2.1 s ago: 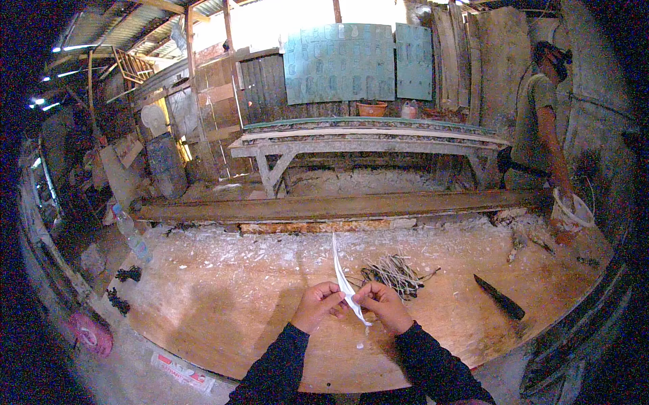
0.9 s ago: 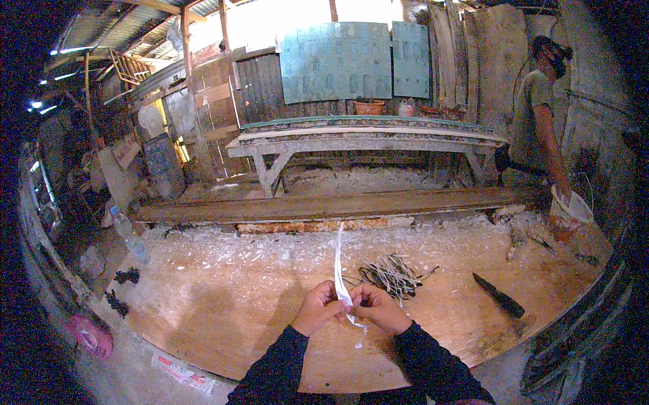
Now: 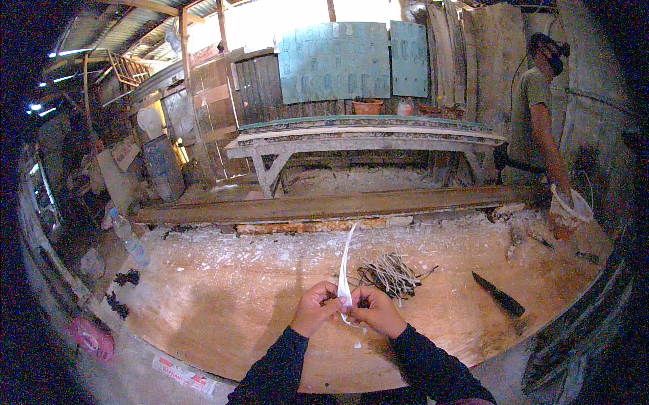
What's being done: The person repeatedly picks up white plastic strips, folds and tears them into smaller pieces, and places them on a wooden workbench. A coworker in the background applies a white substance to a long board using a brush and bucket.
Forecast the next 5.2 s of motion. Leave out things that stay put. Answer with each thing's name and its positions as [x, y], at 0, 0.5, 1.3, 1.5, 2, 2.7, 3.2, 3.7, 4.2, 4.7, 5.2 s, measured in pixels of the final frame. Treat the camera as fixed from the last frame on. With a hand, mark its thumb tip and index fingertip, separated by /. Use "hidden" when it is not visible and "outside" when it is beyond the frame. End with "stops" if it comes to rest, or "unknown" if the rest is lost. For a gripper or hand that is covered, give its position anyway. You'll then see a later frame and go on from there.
left hand: [343, 300]/[341, 296] [343, 296]/[340, 293] [345, 297]/[339, 292] [346, 301]/[342, 292] [343, 304]/[341, 293] [346, 302]/[341, 291] [344, 299]/[342, 292] [343, 299]/[343, 295] [342, 301]/[342, 296] [342, 294]/[341, 296] [338, 288]/[339, 293]
right hand: [345, 310]/[353, 306] [350, 302]/[358, 302] [354, 299]/[360, 298] [356, 297]/[360, 296] [352, 304]/[355, 298] [357, 300]/[357, 293] [359, 297]/[362, 291] [354, 302]/[357, 289] [351, 304]/[352, 296] [349, 299]/[352, 303] [349, 301]/[352, 303]

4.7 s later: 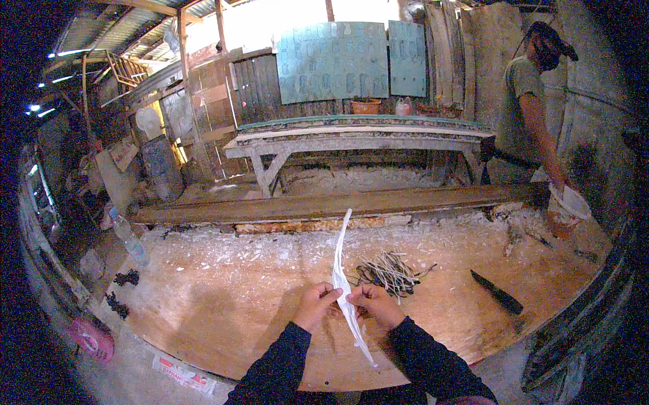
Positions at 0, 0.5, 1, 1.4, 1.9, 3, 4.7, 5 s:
white plastic strip: [343, 293] [341, 292] [351, 306] [348, 313] [354, 319] [350, 302] [341, 271] [339, 266]
right hand: [348, 297]/[351, 302] [348, 299]/[351, 301] [357, 289]/[361, 290] [351, 297]/[355, 298] [352, 294]/[356, 297] [351, 295]/[356, 299] [349, 300]/[354, 309] [351, 295]/[357, 303]

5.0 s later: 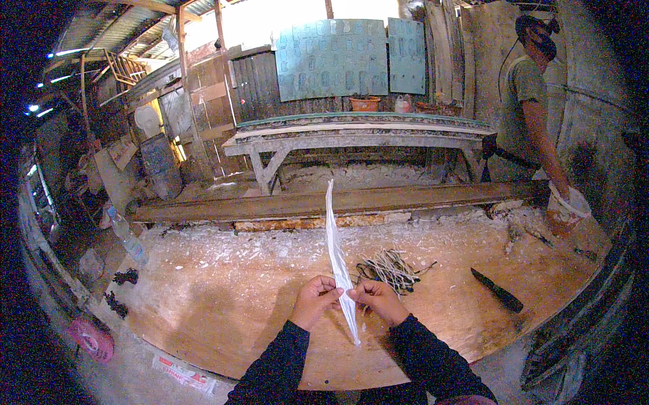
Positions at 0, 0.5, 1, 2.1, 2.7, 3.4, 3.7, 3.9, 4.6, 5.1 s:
white plastic strip: [339, 264] [332, 260] [337, 265] [352, 274] [345, 279] [345, 284] [346, 282] [344, 280] [251, 267] [223, 261]
thin white plastic strip: hidden hidden hidden hidden hidden hidden hidden hidden [349, 302] [365, 301]
left hand: [340, 290]/[338, 286] [335, 286]/[332, 282] [343, 291]/[340, 284] [349, 297]/[347, 293] [347, 296]/[344, 297] [347, 301]/[348, 296] [347, 300]/[347, 297] [348, 298]/[348, 297] [238, 262]/[246, 257] [212, 264]/[218, 267]
right hand: [351, 293]/[356, 302] [344, 299]/[354, 307] [347, 298]/[356, 305] [353, 292]/[356, 294] [352, 295]/[352, 298] [350, 301]/[354, 302] [352, 298]/[355, 300] [352, 296]/[353, 298] [354, 309]/[360, 306] [362, 310]/[369, 306]

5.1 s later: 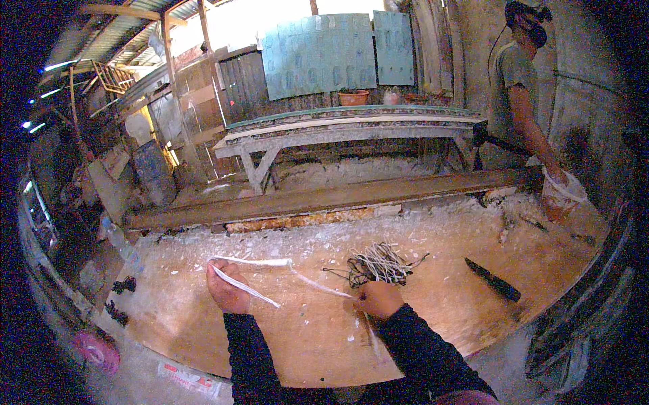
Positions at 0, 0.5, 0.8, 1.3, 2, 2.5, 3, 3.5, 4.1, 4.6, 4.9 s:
white plastic strip: [215, 263] [221, 266] [310, 275] [342, 284] [343, 286] [295, 266] [240, 261] [248, 259] [315, 279] [314, 274] [294, 270]
narrow white plastic strip: hidden hidden hidden hidden hidden [350, 284] [363, 272] [346, 286] [336, 308] stops
left hand: [205, 266]/[210, 270] [216, 264]/[223, 263] [308, 280]/[309, 280] [342, 293]/[340, 293] [341, 295]/[341, 294] [286, 267]/[292, 270] [228, 263]/[233, 267] [243, 263]/[248, 269] [303, 286]/[305, 286] [299, 281]/[303, 280] [273, 265]/[278, 257]
right hand: [356, 305]/[363, 301] [360, 300]/[367, 299] [355, 285]/[361, 284] [345, 290]/[348, 291] [344, 295]/[347, 292] [356, 288]/[361, 288] [386, 256]/[385, 262] [346, 291]/[351, 291] [387, 249]/[362, 259] [372, 259]/[367, 261] [351, 292]/[350, 291]

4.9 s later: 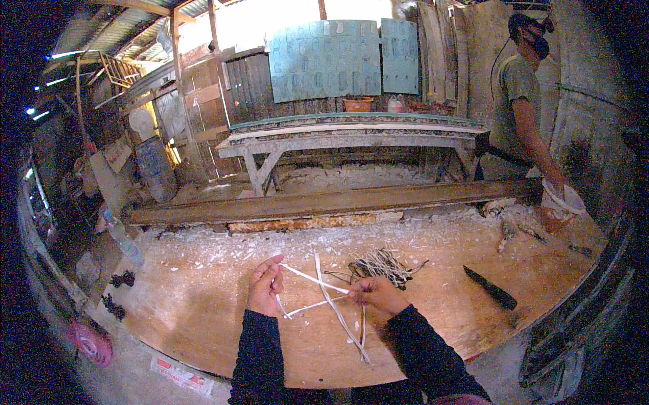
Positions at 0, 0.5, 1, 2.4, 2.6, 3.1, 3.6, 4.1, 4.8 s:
white plastic strip: [296, 271] [329, 273] [357, 275] [339, 258] [339, 259] [345, 269] [314, 269] [304, 270] [305, 278]
left hand: [276, 266]/[281, 258] [301, 280]/[304, 278] [319, 296]/[322, 294] [336, 290]/[337, 288] [336, 290]/[337, 289] [336, 292]/[340, 293] [328, 285]/[330, 286] [328, 285]/[331, 287] [338, 292]/[335, 294]
right hand: [352, 295]/[350, 294] [393, 263]/[386, 266] [430, 241]/[422, 237] [346, 292]/[345, 290] [342, 295]/[343, 289] [344, 295]/[347, 294] [342, 294]/[339, 289] [341, 301]/[336, 290] [345, 292]/[344, 291]

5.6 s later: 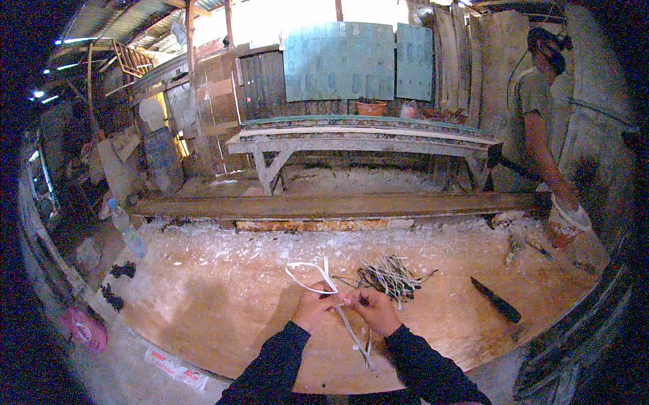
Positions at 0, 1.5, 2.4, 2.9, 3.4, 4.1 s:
white plastic strip: [316, 279] [350, 291] [349, 298] [348, 296] [349, 298] [346, 293]
left hand: [342, 297]/[337, 296] [340, 298]/[335, 293] [347, 302]/[345, 285] [348, 302]/[345, 284] [347, 302]/[347, 285] [345, 298]/[329, 273]

